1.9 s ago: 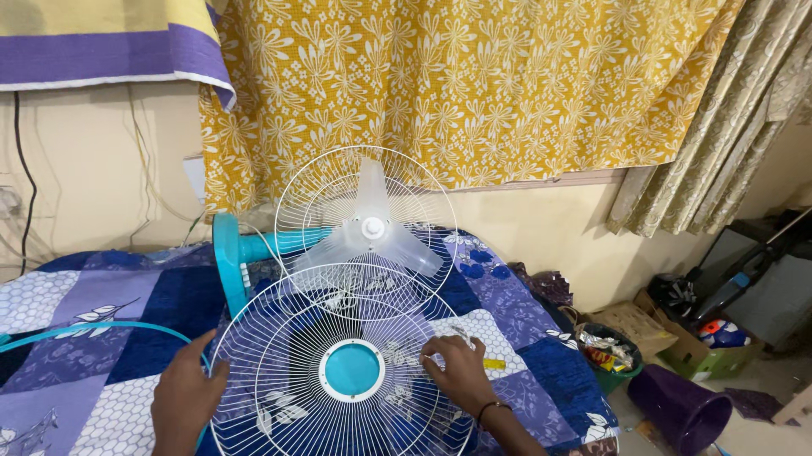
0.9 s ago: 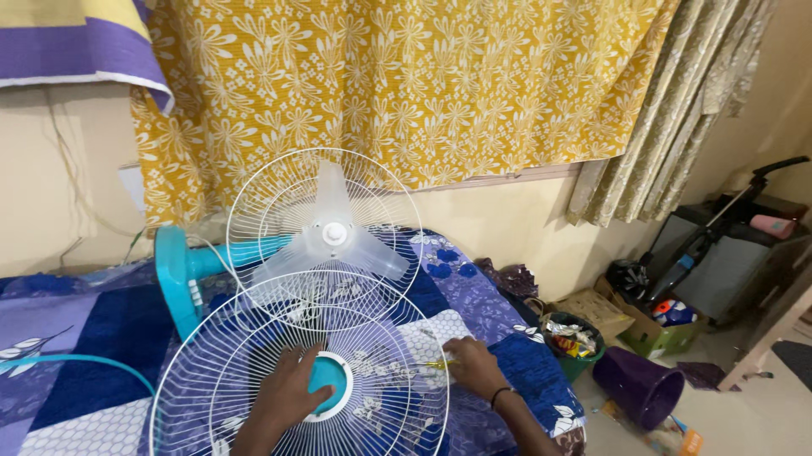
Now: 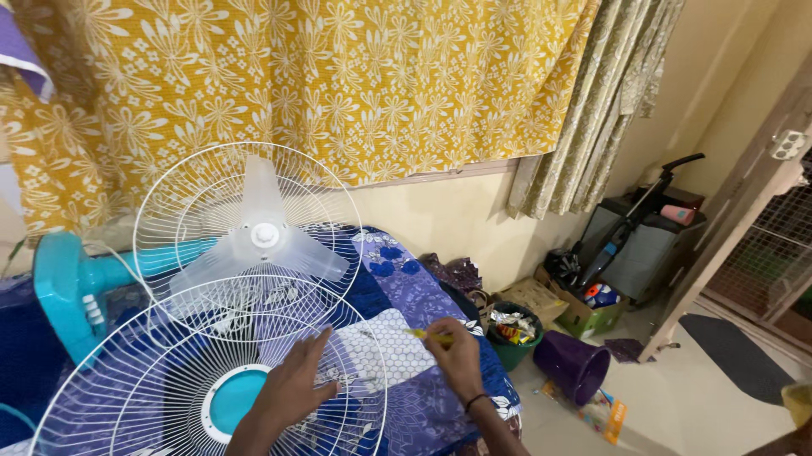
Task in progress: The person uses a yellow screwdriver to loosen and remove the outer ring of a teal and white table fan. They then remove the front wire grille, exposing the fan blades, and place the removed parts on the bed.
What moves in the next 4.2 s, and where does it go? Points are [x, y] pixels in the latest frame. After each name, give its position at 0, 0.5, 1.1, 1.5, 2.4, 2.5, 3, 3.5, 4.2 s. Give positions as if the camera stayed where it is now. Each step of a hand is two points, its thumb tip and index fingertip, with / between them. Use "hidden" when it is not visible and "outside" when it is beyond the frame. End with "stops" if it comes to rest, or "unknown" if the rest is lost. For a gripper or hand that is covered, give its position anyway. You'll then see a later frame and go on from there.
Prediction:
yellow screwdriver: [421, 334] [331, 328] [303, 368] [303, 364] [279, 350] [281, 350] [282, 353] [280, 373] [282, 350]
left hand: [339, 389]/[326, 330] [239, 415]/[225, 364] outside/[204, 389] outside/[215, 382] [237, 424]/[206, 367] [237, 424]/[205, 367] [233, 424]/[203, 369] outside/[212, 388] [201, 418]/[194, 364]
right hand: [426, 336]/[431, 328] [343, 322]/[345, 306] [309, 353]/[311, 349] [312, 349]/[314, 341] [283, 338]/[290, 313] [285, 338]/[291, 318] [288, 338]/[295, 319] [288, 363]/[290, 343] [291, 340]/[297, 314]

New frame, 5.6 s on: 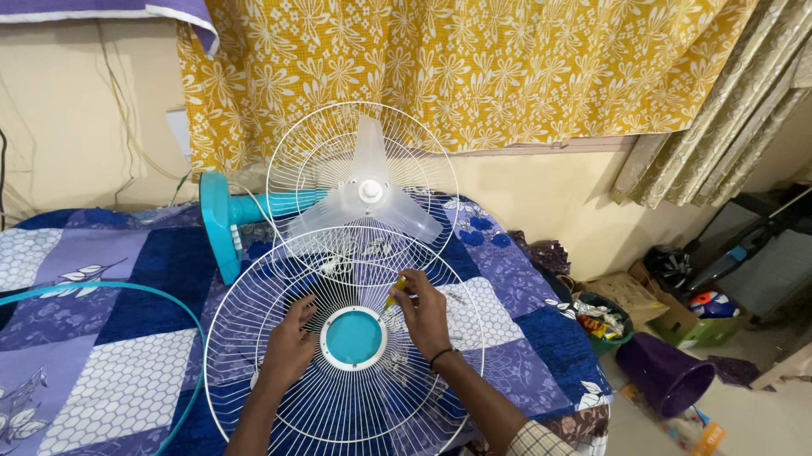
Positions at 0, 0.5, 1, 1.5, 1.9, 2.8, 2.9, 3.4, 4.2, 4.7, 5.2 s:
left hand: [313, 337]/[313, 296] [313, 335]/[312, 295] [317, 325]/[318, 284] [334, 314]/[332, 276] [319, 322]/[314, 290] [313, 325]/[310, 292] [312, 323]/[310, 290] [307, 323]/[307, 291] stops
right hand: [392, 291]/[399, 274] [390, 289]/[401, 276] [384, 292]/[398, 283] [377, 289]/[387, 279] [376, 290]/[383, 273] [372, 295]/[381, 275] [371, 294]/[380, 272] [373, 292]/[381, 273] [373, 299]/[372, 285] [382, 288]/[395, 275] [374, 297]/[381, 283]

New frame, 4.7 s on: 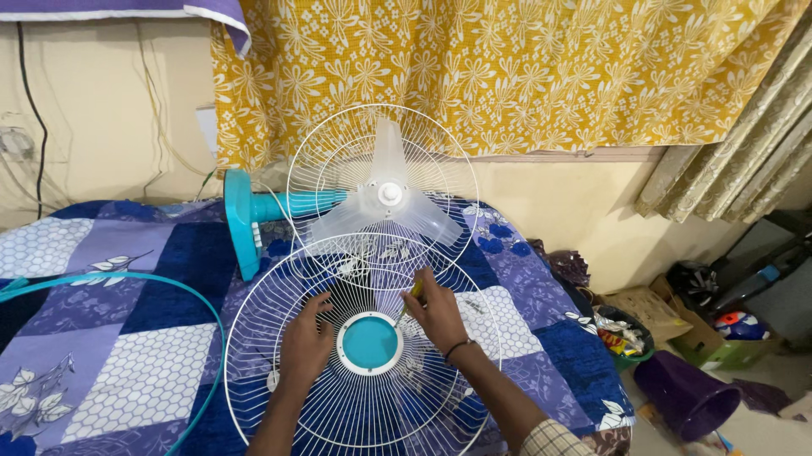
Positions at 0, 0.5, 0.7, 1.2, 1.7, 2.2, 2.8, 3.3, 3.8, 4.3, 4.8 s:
yellow screwdriver: [411, 299] [401, 301] [401, 301] [396, 299] [400, 299] [429, 280] [413, 302] [408, 292] stops
left hand: [326, 326]/[323, 293] [326, 324]/[322, 291] [325, 322]/[322, 289] [325, 324]/[321, 290] [328, 322]/[324, 288] [343, 306]/[343, 275] [344, 308]/[343, 280] [340, 312]/[339, 284] [334, 310]/[333, 283] stops
right hand: [401, 292]/[415, 280] [393, 301]/[401, 287] [391, 303]/[400, 284] [390, 308]/[392, 287] [395, 305]/[397, 299] [423, 273]/[435, 263] [404, 294]/[420, 288] [396, 294]/[408, 282] [390, 295]/[399, 283] [386, 302]/[396, 288] [392, 295]/[403, 279]

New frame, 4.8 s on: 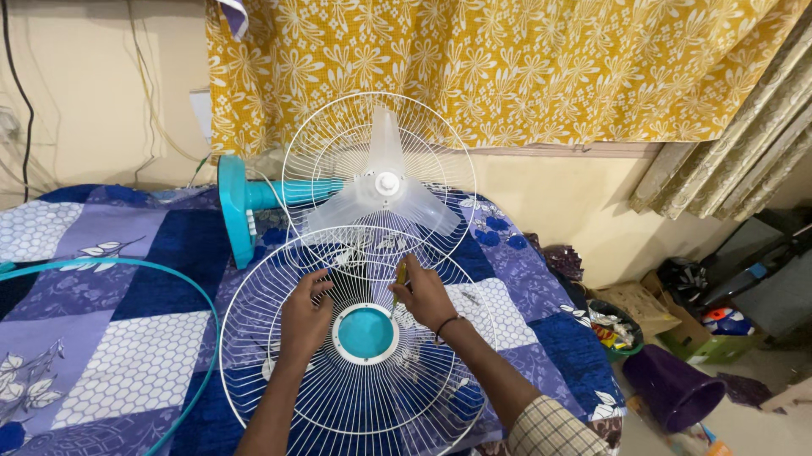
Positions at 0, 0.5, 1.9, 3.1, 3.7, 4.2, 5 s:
yellow screwdriver: [400, 282] [394, 286] [415, 288] [389, 288] [413, 274] [416, 289] [413, 290]
right hand: [389, 285]/[400, 269] [386, 297]/[389, 285] [410, 279]/[423, 274] [381, 295]/[386, 275] [412, 270]/[414, 265] [408, 281]/[424, 278] [403, 281]/[420, 278]

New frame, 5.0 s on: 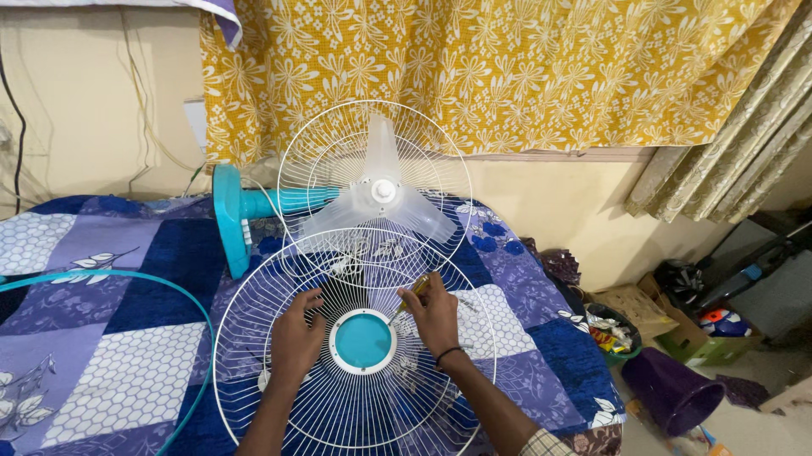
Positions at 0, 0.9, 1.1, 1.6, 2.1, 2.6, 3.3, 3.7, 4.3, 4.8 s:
yellow screwdriver: [410, 298] [398, 299] [397, 302] [418, 275] [410, 295] [402, 294] [398, 301] [415, 280] [414, 296] [413, 296]
left hand: [318, 317]/[315, 290] [317, 312]/[313, 285] [316, 313]/[313, 287] [314, 316]/[310, 290] [314, 319]/[310, 292] [315, 315]/[310, 289] [315, 313]/[311, 285] [372, 311]/[370, 274] [360, 311]/[365, 274] [357, 314]/[358, 278]
right hand: [400, 289]/[417, 286] [390, 307]/[394, 295] [394, 310]/[392, 302] [411, 264]/[424, 267] [401, 284]/[416, 284] [390, 290]/[410, 285] [390, 310]/[390, 307] [408, 278]/[417, 265] [401, 290]/[421, 284] [399, 292]/[419, 286]

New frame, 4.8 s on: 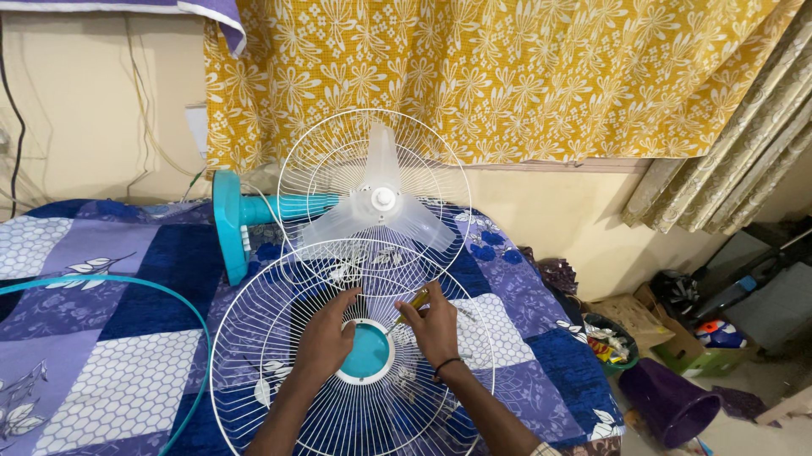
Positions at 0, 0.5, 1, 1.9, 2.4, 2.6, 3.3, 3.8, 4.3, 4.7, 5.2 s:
yellow screwdriver: [411, 307] [403, 302] [391, 313] [415, 309] [412, 310] [410, 310] [393, 310] [420, 293] [410, 308] [412, 308] [406, 305]
left hand: [354, 324]/[356, 288] [348, 320]/[346, 285] [347, 320]/[345, 285] [338, 319]/[333, 288] [335, 322]/[330, 290] [336, 321]/[330, 289] [334, 324]/[331, 292] [334, 323]/[329, 291] [334, 323]/[328, 293] [334, 326]/[329, 297] [335, 335]/[327, 305]
right hand: [397, 302]/[418, 296] [389, 304]/[406, 290] [391, 318]/[385, 310] [411, 296]/[422, 302] [408, 300]/[420, 300] [405, 302]/[419, 297] [385, 315]/[378, 310] [421, 290]/[432, 281] [409, 296]/[422, 296] [410, 299]/[424, 299] [400, 304]/[414, 290]

